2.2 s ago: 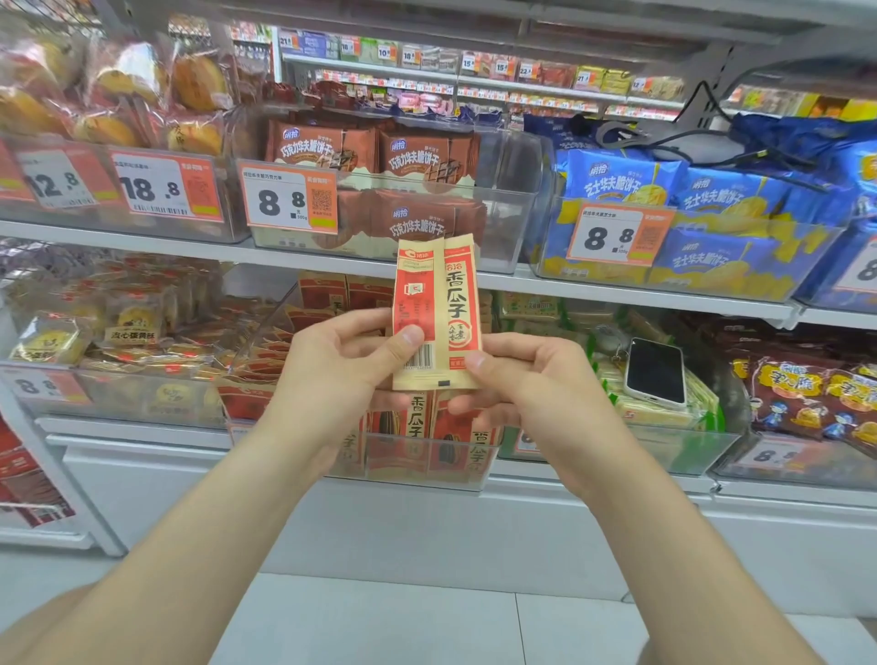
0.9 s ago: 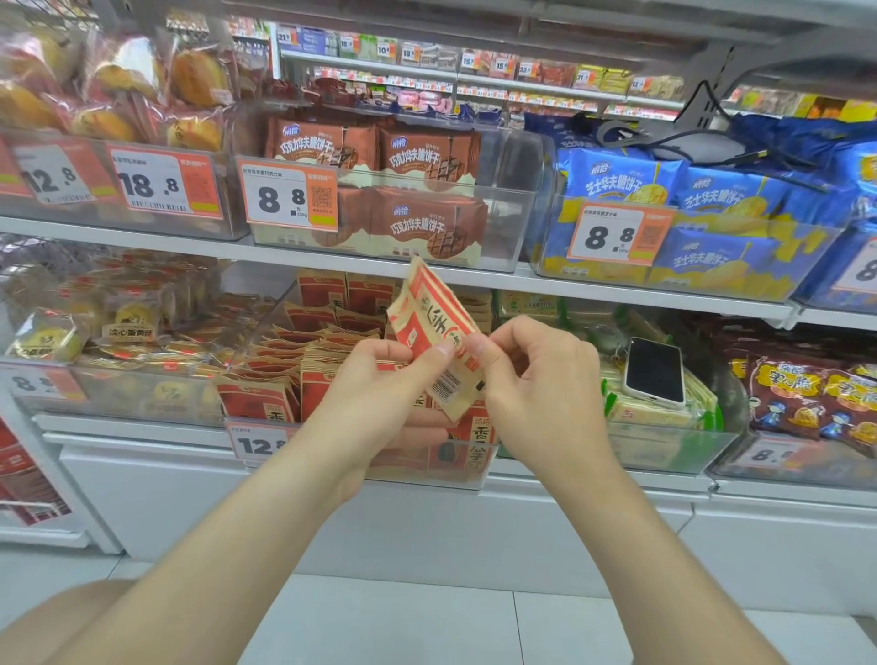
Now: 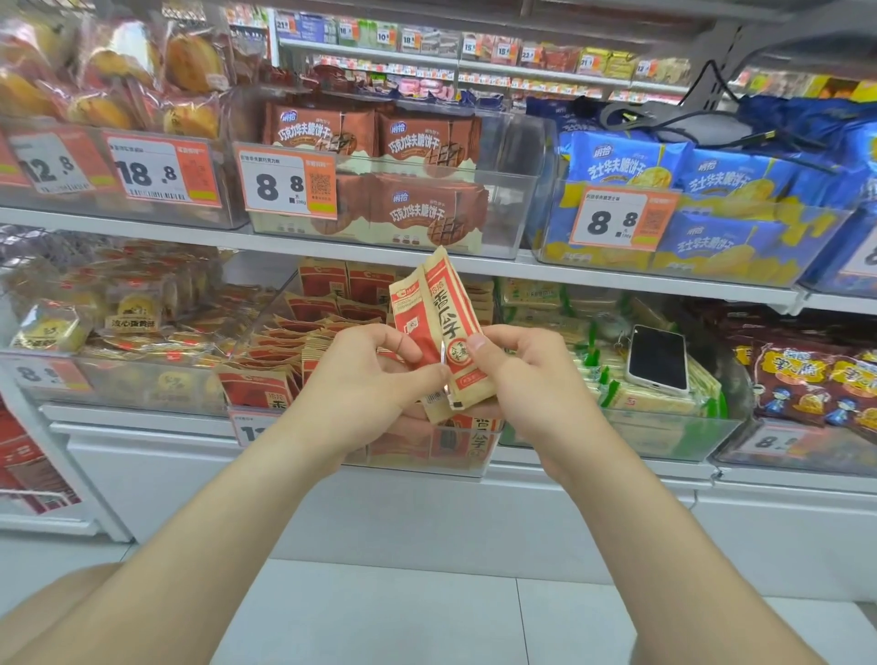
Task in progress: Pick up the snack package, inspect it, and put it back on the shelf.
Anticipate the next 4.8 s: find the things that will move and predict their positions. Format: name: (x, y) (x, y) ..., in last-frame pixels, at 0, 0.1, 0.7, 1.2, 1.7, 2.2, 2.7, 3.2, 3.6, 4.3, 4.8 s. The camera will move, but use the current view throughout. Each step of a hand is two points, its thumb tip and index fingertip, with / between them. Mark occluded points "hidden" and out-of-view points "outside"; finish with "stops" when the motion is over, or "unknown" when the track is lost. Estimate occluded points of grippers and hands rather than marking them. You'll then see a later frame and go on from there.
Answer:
red and tan sunflower seed packet: (441, 333) (442, 333) (438, 316) (419, 343) (432, 393) (418, 384) (451, 392) (429, 337) (451, 324) (435, 317) (397, 392)
left hand: (447, 371)/(419, 363) (445, 368)/(422, 366) (460, 353)/(437, 361) (439, 309)/(409, 321) (450, 324)/(451, 342) (434, 326)/(447, 346) (453, 352)/(454, 362) (406, 307)/(417, 307) (434, 342)/(451, 354) (389, 356)/(394, 329) (356, 349)/(361, 353)
right hand: (474, 338)/(452, 343) (473, 337)/(449, 342) (472, 333)/(471, 363) (448, 366)/(451, 399) (459, 313)/(447, 359) (445, 333)/(448, 324) (493, 311)/(479, 297) (466, 337)/(458, 353) (481, 325)/(469, 358) (454, 334)/(491, 251) (418, 376)/(416, 380)

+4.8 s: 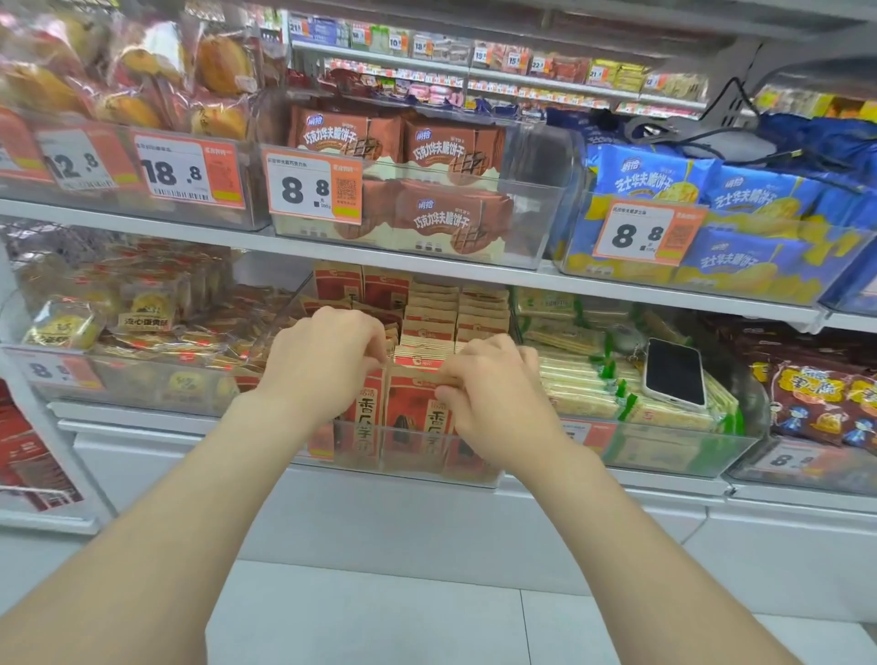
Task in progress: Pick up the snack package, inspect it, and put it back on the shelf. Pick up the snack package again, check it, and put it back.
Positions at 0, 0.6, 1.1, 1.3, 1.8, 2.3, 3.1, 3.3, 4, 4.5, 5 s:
red and tan sunflower seed packet: hidden hidden (423, 355) (432, 328) (503, 335) (492, 368) (477, 343) (470, 328) (500, 298) (472, 294) (468, 281)
left hand: (376, 356)/(381, 359) (422, 388)/(410, 397) (406, 381)/(421, 376) (392, 357)/(419, 357) (491, 299)/(499, 281) (517, 288)/(493, 299) (468, 270)/(486, 307) (452, 253)/(467, 291) (483, 337)/(496, 361) (467, 310)/(459, 340) (436, 313)/(473, 307)
right hand: (439, 384)/(436, 389) (436, 349)/(427, 320) (434, 326)/(424, 318) (455, 301)/(445, 289) (541, 280)/(539, 254) (520, 313)/(506, 311) (481, 334)/(486, 335) (470, 357)/(472, 341) (514, 298)/(505, 350) (460, 328)/(488, 342) (497, 348)/(527, 273)

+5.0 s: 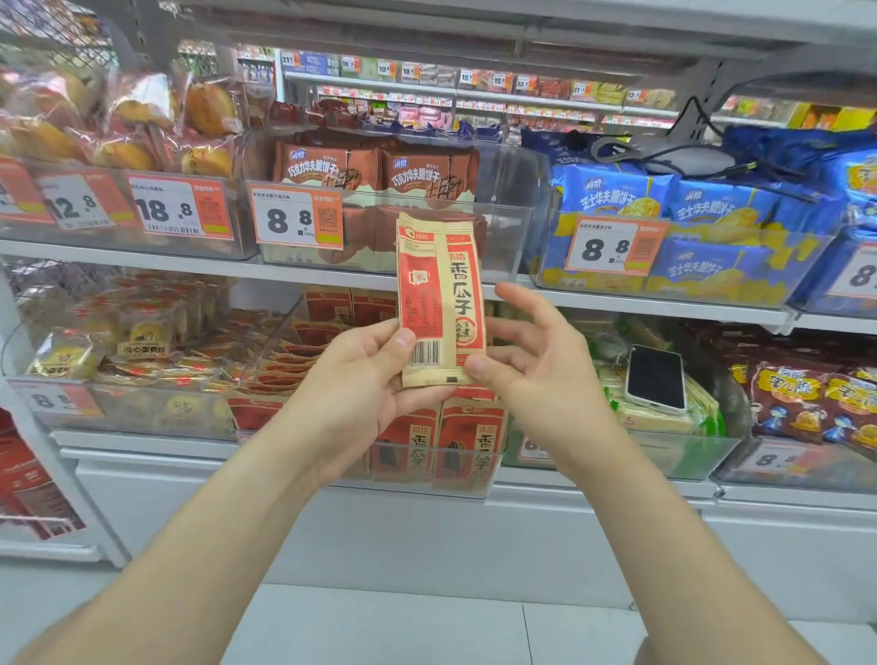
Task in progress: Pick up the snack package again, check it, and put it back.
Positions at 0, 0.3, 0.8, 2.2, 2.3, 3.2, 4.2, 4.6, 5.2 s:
red and tan sunflower seed packet: (440, 300) (437, 298) (431, 397) (469, 406) (471, 406) (463, 355) (458, 344) (441, 312) (431, 350)
left hand: (410, 332)/(446, 325) (406, 333)/(442, 325) (403, 339)/(443, 346) (450, 350)/(455, 364) (445, 348)/(456, 364) (478, 373)/(444, 391) (444, 374)/(436, 374) (466, 350)/(433, 363) (459, 337)/(419, 347)
right hand: (470, 362)/(497, 291) (480, 367)/(494, 315) (441, 406)/(440, 392) (485, 328)/(476, 351) (491, 320)/(481, 350) (482, 336)/(474, 342) (478, 340)/(460, 344) (462, 350)/(455, 356) (438, 400)/(444, 415)

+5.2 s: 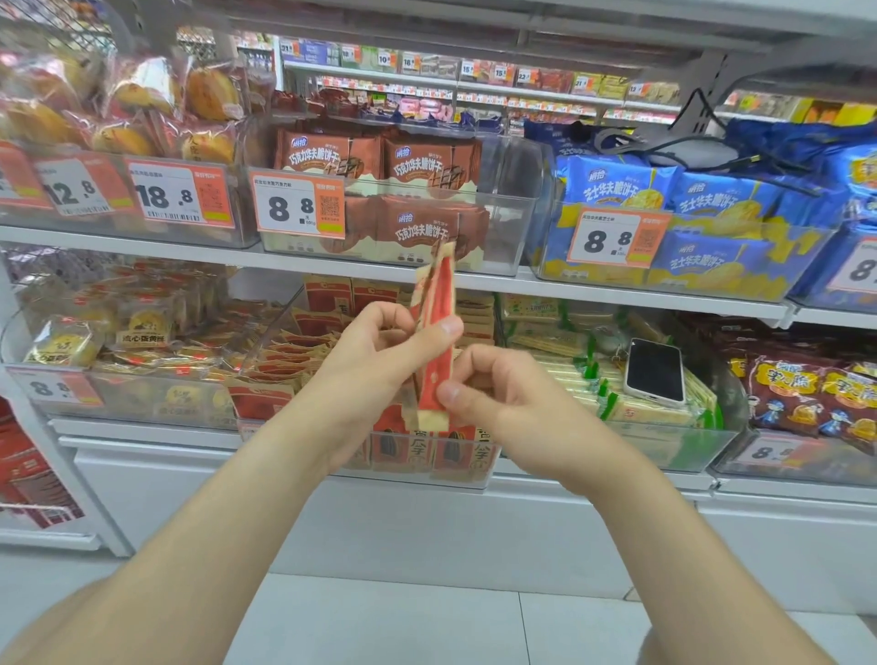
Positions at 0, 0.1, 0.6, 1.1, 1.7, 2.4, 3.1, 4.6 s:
red and tan sunflower seed packet: (433, 339) (418, 367) (446, 387) (455, 444) (444, 380) (453, 318) (416, 340) hidden
left hand: (461, 325)/(421, 336) (455, 320)/(415, 336) (467, 331)/(472, 363) (476, 362)/(462, 383) (434, 320)/(424, 348) (413, 370)/(402, 355) (380, 406)/(385, 401) (398, 392)/(404, 373)
right hand: (440, 388)/(445, 403) (424, 417)/(435, 431) (487, 326)/(471, 352) (482, 325)/(474, 353) (494, 319)/(498, 313) (463, 328)/(523, 252) (433, 337)/(426, 283) (437, 301)/(429, 302)

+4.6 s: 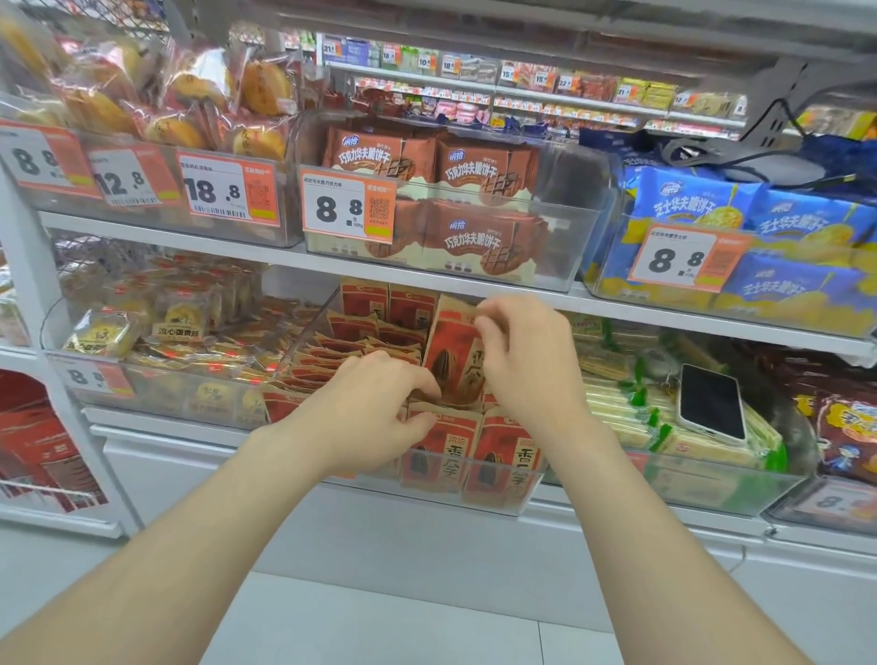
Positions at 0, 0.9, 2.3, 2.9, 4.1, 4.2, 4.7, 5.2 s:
red and tan sunflower seed packet: (459, 352) (512, 416) (466, 354) (518, 318) (478, 326) (482, 325) (463, 392) (506, 412)
left hand: (439, 410)/(445, 388) (511, 339)/(512, 351) (447, 298)/(468, 320) (517, 364)/(529, 393) (470, 350)/(489, 340) (471, 348)/(490, 340) (443, 334)/(477, 342) (486, 351)/(521, 352)
right hand: (486, 315)/(477, 315) (538, 340)/(518, 350) (474, 388)/(485, 366) (541, 332)/(539, 394) (523, 388)/(526, 353) (523, 389)/(525, 354) (488, 420)/(482, 420) (549, 354)/(526, 362)

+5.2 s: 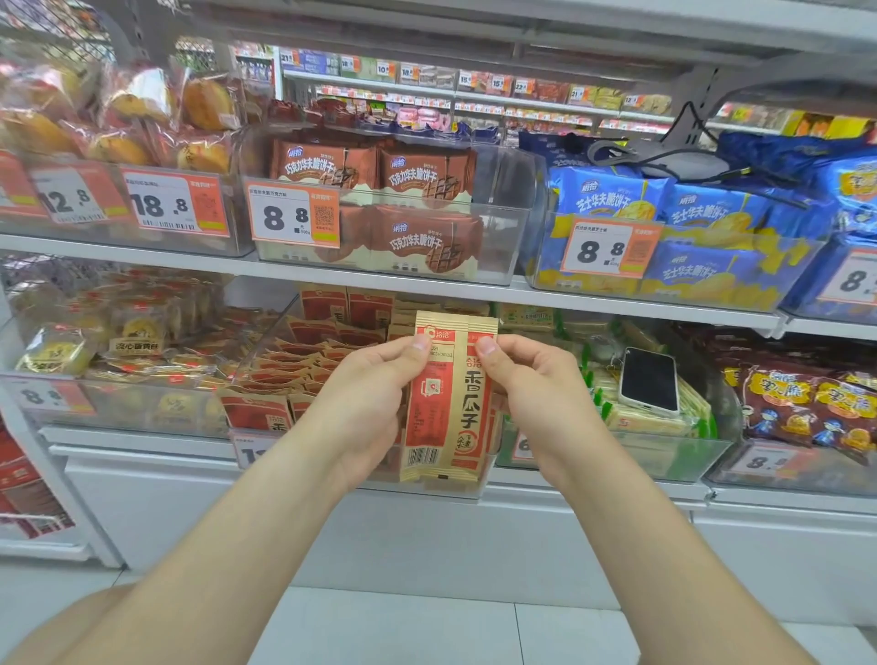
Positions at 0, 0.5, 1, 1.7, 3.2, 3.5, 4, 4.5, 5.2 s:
red and tan sunflower seed packet: (448, 398) (449, 395) (456, 416) (421, 347) (424, 313) (432, 316) (408, 364) (447, 405) (442, 391)
left hand: (426, 342)/(459, 341) (465, 347)/(436, 345) (441, 347)/(449, 358) (403, 312)/(390, 339) (452, 342)/(431, 365) (445, 365)/(433, 363) (431, 324)/(395, 343) (449, 365)/(455, 381) (441, 362)/(443, 354)
right hand: (484, 342)/(464, 351) (478, 339)/(465, 342) (480, 313)/(467, 363) (444, 355)/(441, 353) (458, 356)/(450, 363) (463, 349)/(455, 367) (428, 401)/(437, 423) (485, 337)/(469, 359) (461, 338)/(458, 362)

